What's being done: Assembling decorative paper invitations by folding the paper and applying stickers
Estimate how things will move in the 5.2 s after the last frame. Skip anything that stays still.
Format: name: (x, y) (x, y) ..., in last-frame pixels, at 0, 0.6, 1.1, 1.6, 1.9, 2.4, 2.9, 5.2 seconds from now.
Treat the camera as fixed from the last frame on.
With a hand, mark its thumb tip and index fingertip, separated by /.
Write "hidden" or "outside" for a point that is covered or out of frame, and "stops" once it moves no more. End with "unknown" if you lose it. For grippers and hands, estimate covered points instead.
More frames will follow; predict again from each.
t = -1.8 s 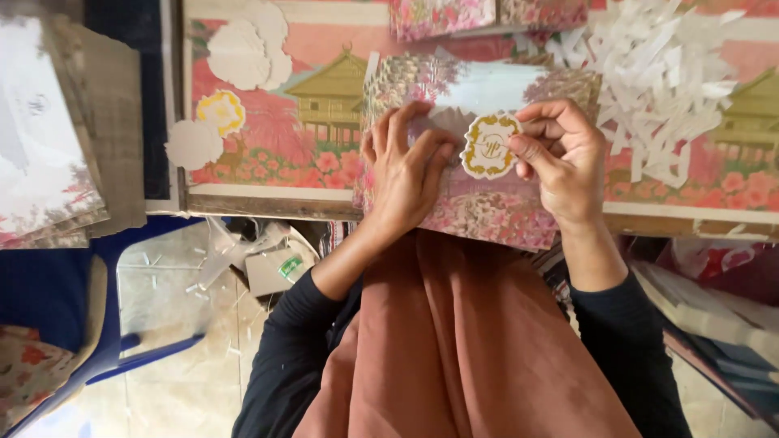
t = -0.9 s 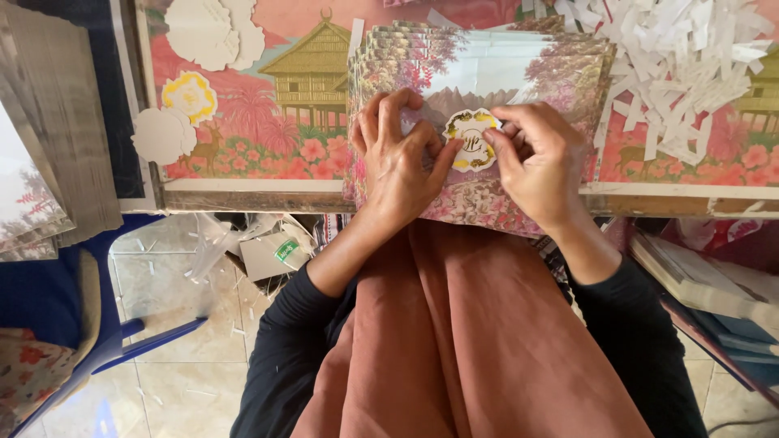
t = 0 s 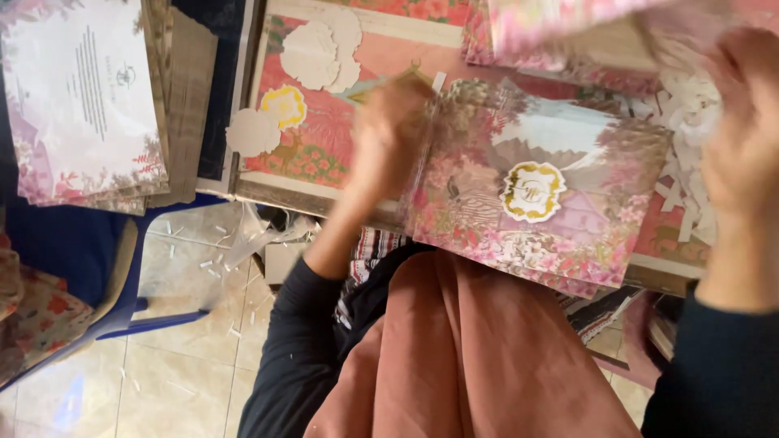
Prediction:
white and gold monogram sticker: (309, 55) (318, 44) (570, 204) (594, 203) (578, 188) (555, 185) (532, 190) hidden
white and gold monogram sticker: hidden hidden (328, 71) (328, 71) (328, 71) (328, 71) (328, 71) (398, 107)
pink floral gatefold invitation: (609, 24) (540, 191) (549, 210) (549, 210) (549, 210) (541, 200) (533, 196) hidden
pink floral gatefold invitation: hidden (593, 43) (593, 43) (593, 43) (593, 43) (593, 43) hidden (531, 219)
left hand: (410, 116)/(429, 95) (309, 40)/(296, 37) (557, 219)/(566, 196) (588, 222)/(576, 223) (563, 199)/(565, 164) (520, 183)/(502, 184) (516, 189)/(491, 195) (394, 127)/(393, 122)
right hand: (721, 54)/(711, 62) (574, 269)/(613, 237) (592, 200)/(608, 178) (624, 203)/(622, 192) (692, 185)/(745, 153) (572, 196)/(594, 167) (545, 195)/(559, 172) (603, 296)/(588, 266)

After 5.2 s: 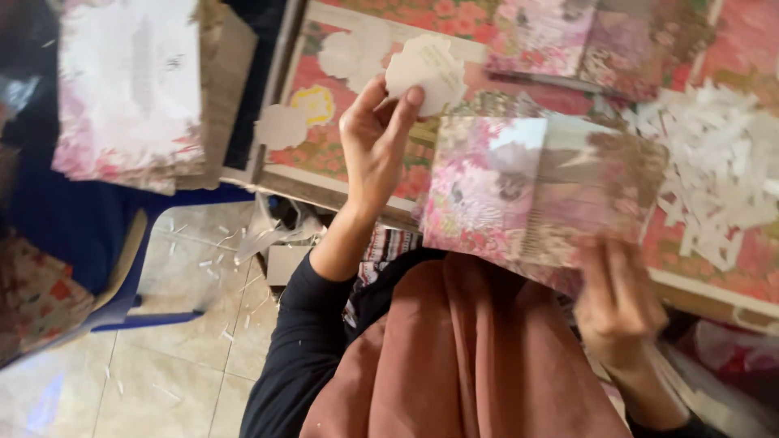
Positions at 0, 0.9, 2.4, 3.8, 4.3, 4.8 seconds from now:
white and gold monogram sticker: (425, 75) (642, 210) (552, 181) (543, 193) (543, 193) hidden
white and gold monogram sticker: hidden (357, 49) (357, 49) (357, 49) (337, 48) (464, 87)
pink floral gatefold invitation: (539, 197) (568, 196) (547, 183) (548, 193) (548, 193) hidden
pink floral gatefold invitation: (584, 40) (584, 40) hidden hidden (646, 46) (552, 196)
left hand: (419, 97)/(416, 95) (615, 229)/(639, 201) (509, 178)/(514, 174) (523, 210)/(529, 177) (337, 68)/(325, 26) (446, 86)/(439, 74)
right hand: (605, 273)/(591, 246) (644, 202)/(674, 171) (560, 187)/(579, 172) unknown

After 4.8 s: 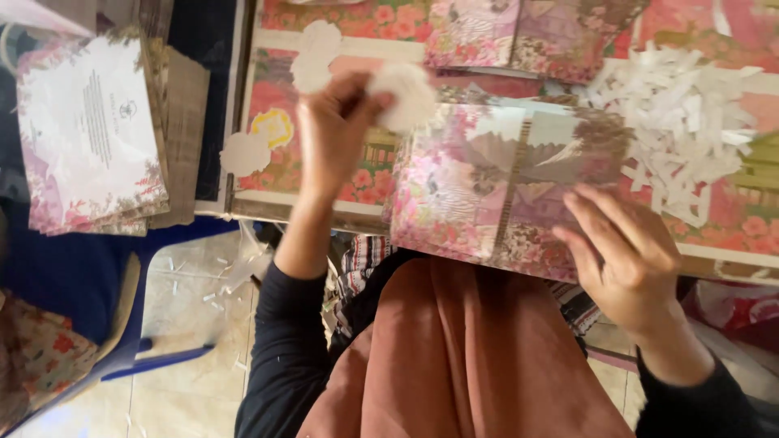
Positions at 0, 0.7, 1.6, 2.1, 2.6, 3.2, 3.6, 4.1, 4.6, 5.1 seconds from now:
white and gold monogram sticker: (403, 97) (550, 176) (525, 178) (554, 167) (545, 174) (511, 186) (506, 190) (504, 189) (508, 193) hidden
white and gold monogram sticker: hidden hidden hidden (458, 142) (334, 103) stops
pink floral gatefold invitation: (516, 34) (516, 34) (516, 34) (516, 34) (516, 34) (516, 34) (516, 34) (516, 34) (514, 36) (532, 157)
left hand: (390, 98)/(381, 88) (541, 197)/(545, 190) (539, 222)/(518, 198) (460, 146)/(450, 139) (348, 108)/(316, 78) (498, 186)/(474, 192) (493, 190)/(471, 198) (492, 190)/(467, 191) (370, 123)/(360, 106) (340, 114)/(315, 95)
right hand: (553, 227)/(568, 201) (552, 159)/(559, 156) (523, 214)/(531, 178) (574, 184)/(571, 182) (563, 184)/(577, 156) (524, 196)/(529, 179) (522, 196)/(523, 181) (533, 177)/(531, 175) (567, 73)/(569, 37) (596, 234)/(595, 219)

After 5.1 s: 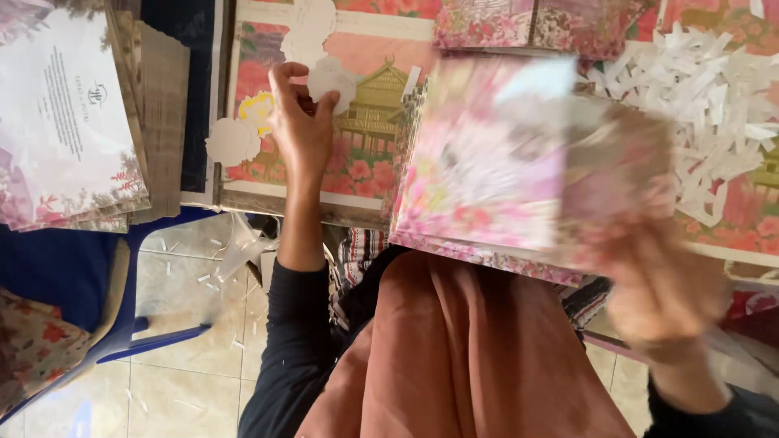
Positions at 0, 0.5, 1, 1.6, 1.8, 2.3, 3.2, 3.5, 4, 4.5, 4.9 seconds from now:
white and gold monogram sticker: (331, 84) (556, 201) (558, 199) (544, 173) (551, 193) (523, 184) (524, 191) (524, 191) (524, 191) (524, 191) hidden
white and gold monogram sticker: hidden hidden hidden hidden hidden hidden hidden hidden (316, 6) outside (300, 6)
pink floral gatefold invitation: (548, 158) (518, 191) (518, 191) (518, 191) (523, 188) (519, 187) (522, 192) (522, 192) (522, 192) (522, 192) hidden
pink floral gatefold invitation: (533, 23) (533, 23) (533, 23) (533, 23) (533, 23) (533, 23) (533, 23) (540, 7) (606, 136) (586, 151) (530, 214)
left hand: (334, 97)/(306, 76) (531, 201)/(527, 205) (543, 213)/(536, 222) (527, 187)/(514, 196) (498, 180)/(495, 165) (507, 184)/(484, 191) (484, 173)/(478, 161) (319, 60)/(284, 33) (329, 31)/outside (308, 19)/outside (309, 28)/(278, 4)
right hand: (610, 239)/(609, 223) (570, 207)/(590, 187) (569, 188)/(572, 183) (521, 194)/(548, 179) (567, 200)/(585, 188) (542, 185)/(551, 166) (583, 76)/outside (588, 50)/(592, 25) (725, 238)/(691, 207) (641, 226)/(665, 220) (557, 274)/(567, 247)

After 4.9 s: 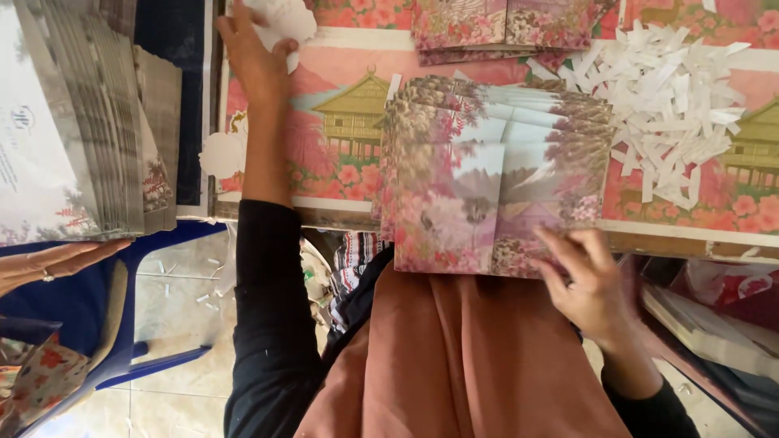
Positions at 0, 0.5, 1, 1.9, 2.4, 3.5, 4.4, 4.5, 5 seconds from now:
white and gold monogram sticker: (280, 27) (304, 61) (487, 158) (512, 175) (523, 156) (489, 166) stops
pink floral gatefold invitation: (499, 198) (495, 206) (513, 188) (513, 188) (513, 188) (494, 169) stops
pink floral gatefold invitation: (504, 22) (504, 22) (504, 22) (504, 22) (504, 22) hidden (503, 22) (500, 17) outside
left hand: (290, 46)/(259, 26) (318, 66)/(300, 90) (488, 158)/(483, 145) (513, 190)/(514, 179) (505, 169)/(508, 165) (477, 165)/(456, 174) (469, 163)/(458, 152) (432, 130)/(425, 134) (300, 71)/(257, 40)
right hand: (540, 261)/(546, 234) (508, 247)/(514, 209) (466, 297)/(477, 278) (526, 161)/(534, 154) (704, 98)/(693, 101) (504, 167)/(513, 147) (542, 67)/outside (535, 68)/outside (718, 23)/(687, 37)

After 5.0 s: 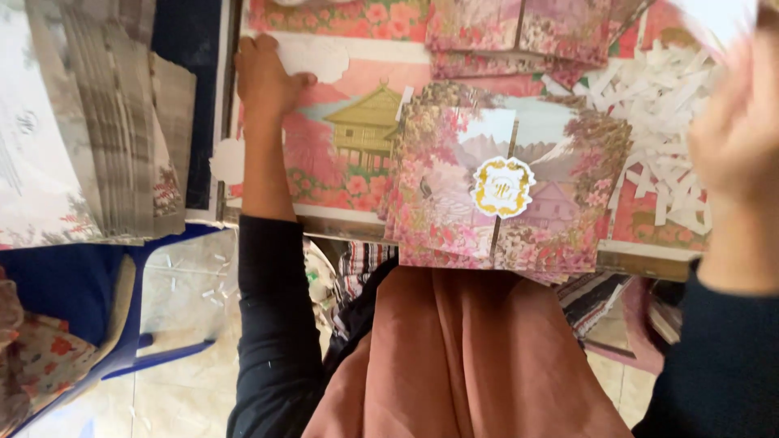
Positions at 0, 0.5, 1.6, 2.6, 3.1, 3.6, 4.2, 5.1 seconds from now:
white and gold monogram sticker: (292, 57) (399, 108) (544, 193) (497, 186) (495, 188) (495, 192) (495, 192) hidden
white and gold monogram sticker: (329, 60) (329, 60) (329, 60) (329, 60) (329, 60) (335, 62) (299, 54) (508, 187)
pink floral gatefold invitation: (718, 22) (502, 195) (504, 200) (501, 191) (501, 191) (495, 191) (495, 191) hidden
pink floral gatefold invitation: (520, 27) (520, 27) (520, 27) hidden hidden (518, 34) (578, 12) (507, 198)
left hand: (315, 79)/(274, 48) (388, 118)/(384, 128) (532, 209)/(530, 188) (481, 185)/(461, 196) (483, 186)/(455, 201) (366, 82)/(352, 79) (313, 68)/(289, 57) (491, 197)/(486, 200)
right hand: (744, 58)/(711, 69) (517, 262)/(538, 241) (558, 211)/(619, 169) (512, 179)/(520, 167) (507, 180)/(517, 172) (556, 53)/outside (684, 15)/(690, 8) (518, 189)/(521, 172)

